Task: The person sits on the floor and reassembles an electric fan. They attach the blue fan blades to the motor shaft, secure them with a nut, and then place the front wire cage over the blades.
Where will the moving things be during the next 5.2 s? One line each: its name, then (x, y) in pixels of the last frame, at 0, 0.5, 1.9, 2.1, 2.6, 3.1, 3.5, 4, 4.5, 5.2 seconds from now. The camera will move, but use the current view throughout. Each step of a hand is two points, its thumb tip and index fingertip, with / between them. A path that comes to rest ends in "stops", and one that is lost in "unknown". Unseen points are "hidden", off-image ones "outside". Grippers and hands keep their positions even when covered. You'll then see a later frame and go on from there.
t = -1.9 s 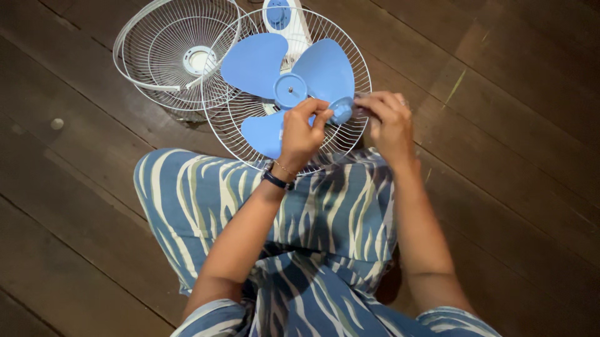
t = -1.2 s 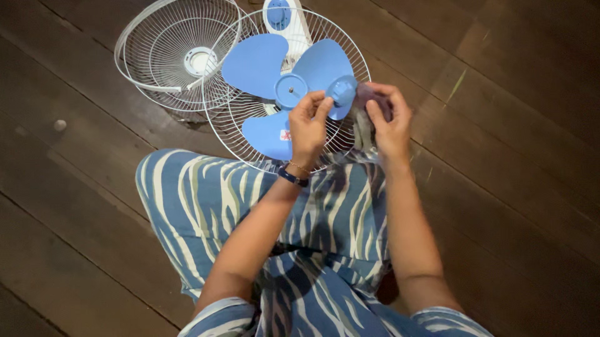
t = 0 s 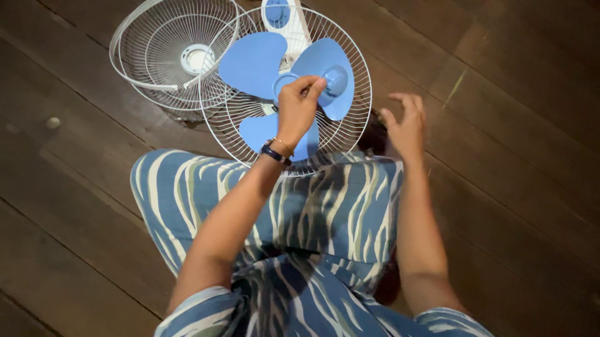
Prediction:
blue plastic blade nut: (334, 81) (333, 85) (325, 69) (333, 63) (342, 65) (332, 73) (317, 77) (319, 79) (327, 81) (335, 82)
left hand: (324, 82)/(323, 82) (310, 93)/(311, 80) (291, 91)/(301, 64) (289, 95)/(299, 67) (283, 96)/(300, 69) (285, 95)/(302, 70) (290, 95)/(303, 69) (292, 95)/(299, 71) (292, 91)/(297, 82) (293, 95)/(302, 85)
right hand: (385, 110)/(391, 95) (337, 93)/(341, 75) (334, 76)/(322, 60) (338, 70)/(331, 52) (349, 68)/(345, 48) (338, 81)/(331, 61) (326, 83)/(316, 64) (326, 89)/(317, 66) (326, 91)/(328, 67) (326, 91)/(344, 74)

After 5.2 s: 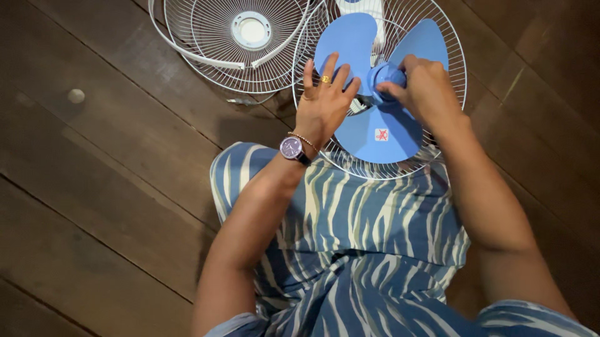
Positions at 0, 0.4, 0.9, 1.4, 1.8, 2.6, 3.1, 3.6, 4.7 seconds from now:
right hand: (379, 89)/(401, 72) (385, 90)/(397, 69) (380, 91)/(399, 70) (377, 94)/(396, 69) (389, 99)/(389, 73) (381, 97)/(399, 60) (385, 96)/(398, 64) (380, 91)/(404, 77) (383, 90)/(398, 65)

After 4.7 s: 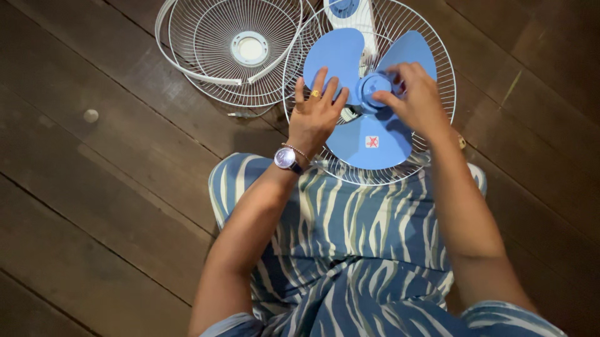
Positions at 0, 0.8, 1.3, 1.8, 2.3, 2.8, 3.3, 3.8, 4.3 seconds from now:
left hand: (335, 99)/(342, 89) (335, 86)/(320, 59) (338, 87)/(323, 62) (346, 95)/(326, 64) stops
right hand: (374, 97)/(387, 72) (373, 109)/(373, 83) (366, 106)/(380, 84) (372, 107)/(376, 81) (375, 108)/(374, 83) (377, 104)/(373, 81) (373, 106)/(371, 76) (372, 101)/(374, 68) (363, 96)/(391, 86)

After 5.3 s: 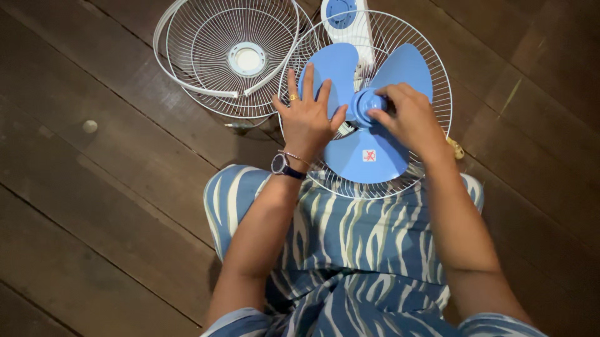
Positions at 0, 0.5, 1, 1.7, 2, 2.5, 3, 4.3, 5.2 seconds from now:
right hand: (368, 115)/(377, 95) (368, 122)/(370, 90) (373, 109)/(382, 81) (371, 118)/(367, 94) (362, 110)/(383, 87) (361, 114)/(379, 87) (362, 106)/(380, 91) (364, 109)/(388, 85) (363, 111)/(379, 89)

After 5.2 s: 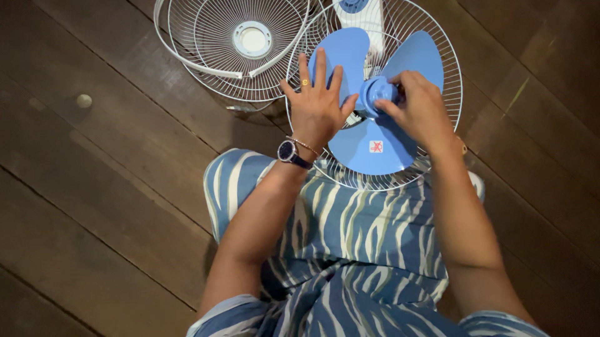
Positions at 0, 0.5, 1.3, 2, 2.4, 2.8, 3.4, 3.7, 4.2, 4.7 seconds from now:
left hand: (354, 95)/(337, 66) (354, 95)/(337, 66) (355, 95)/(339, 67) (355, 96)/(339, 67) (355, 96)/(340, 68) (355, 95)/(340, 68) (355, 97)/(340, 69) (358, 105)/(340, 72) stops
right hand: (375, 105)/(392, 84) (377, 107)/(387, 83) (372, 105)/(396, 84) (375, 106)/(401, 75) (369, 105)/(398, 88) (382, 111)/(386, 87) (382, 113)/(383, 88) (371, 102)/(401, 89) (378, 105)/(398, 86) (377, 110)/(391, 86)

